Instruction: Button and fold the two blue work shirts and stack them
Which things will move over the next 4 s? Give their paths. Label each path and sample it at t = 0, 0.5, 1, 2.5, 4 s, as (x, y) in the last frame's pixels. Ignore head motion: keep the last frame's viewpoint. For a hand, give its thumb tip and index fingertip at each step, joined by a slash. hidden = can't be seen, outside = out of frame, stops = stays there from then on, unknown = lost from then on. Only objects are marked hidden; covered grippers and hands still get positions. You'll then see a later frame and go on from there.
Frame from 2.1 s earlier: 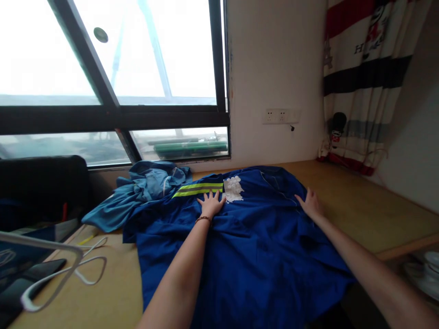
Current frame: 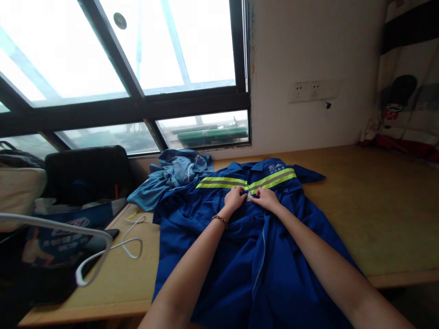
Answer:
right hand: (252, 199)/(258, 196) (256, 188)/(252, 187) (249, 192)/(249, 188) (249, 194)/(243, 189) (251, 195)/(245, 184)

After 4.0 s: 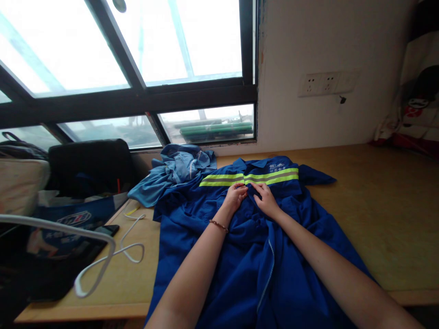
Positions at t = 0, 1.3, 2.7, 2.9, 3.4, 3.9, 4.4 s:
left hand: (248, 190)/(243, 185) (248, 192)/(248, 189) (250, 202)/(249, 202) (252, 202)/(249, 203) (248, 201)/(244, 197) unknown
right hand: (256, 195)/(250, 183) (256, 202)/(255, 199) (253, 204)/(254, 206) (253, 207)/(254, 207) (250, 208)/(254, 199) (249, 208)/(248, 195) (250, 205)/(253, 197)

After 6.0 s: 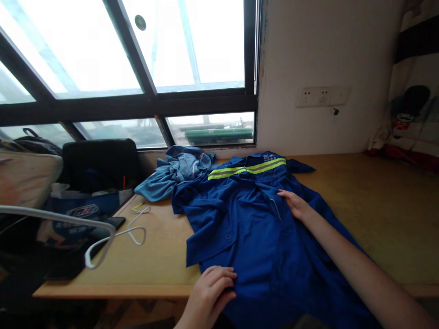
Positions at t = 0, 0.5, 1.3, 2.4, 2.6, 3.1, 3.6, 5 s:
dark blue work shirt with reflective yellow stripe: (261, 221) (260, 228) (259, 217) (246, 211) (246, 211) (247, 211) (247, 210) (245, 208)
left hand: (235, 296)/(244, 285) (155, 312)/(159, 312) (253, 204)/(253, 204) (247, 204)/(246, 204) (246, 203)/(244, 202) (246, 197)/(247, 201) (248, 204)/(243, 200) (244, 201)/(241, 192)
right hand: (279, 194)/(277, 193) (287, 187)/(287, 187) (257, 210)/(256, 212) (252, 202)/(249, 202) (252, 202)/(249, 201) (249, 202)/(250, 202) (249, 205)/(249, 204) (248, 201)/(249, 203)

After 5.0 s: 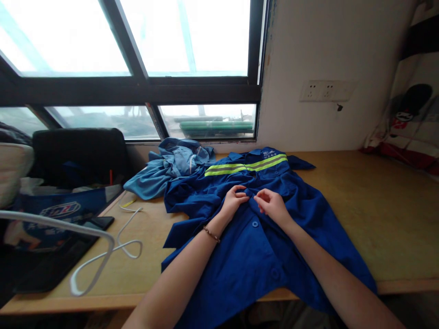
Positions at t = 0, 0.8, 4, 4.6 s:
left hand: (250, 199)/(246, 189) (256, 198)/(254, 182) (259, 220)/(255, 219) (260, 210)/(258, 208)
right hand: (256, 199)/(256, 201) (269, 201)/(269, 203) (285, 205)/(280, 202) (277, 198)/(275, 195)

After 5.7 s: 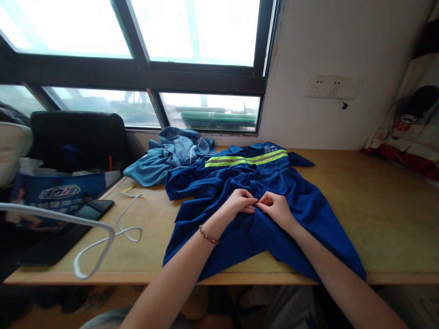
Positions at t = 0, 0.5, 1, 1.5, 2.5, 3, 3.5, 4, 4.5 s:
dark blue work shirt with reflective yellow stripe: (256, 194) (255, 194) (256, 196) (258, 187) (256, 184) (254, 185) stops
left hand: (259, 200)/(253, 200) (257, 205)/(252, 195) (259, 212)/(257, 202) (253, 201)/(263, 187) (258, 207)/(257, 188) (268, 218)/(265, 213) (267, 205)/(264, 207) stops
right hand: (257, 204)/(261, 205) (259, 198)/(261, 204) (255, 228)/(254, 225) (260, 226)/(254, 208) (278, 197)/(275, 195) (277, 195)/(272, 196) (274, 198)/(268, 199) (275, 197)/(267, 201) (268, 207)/(266, 205)

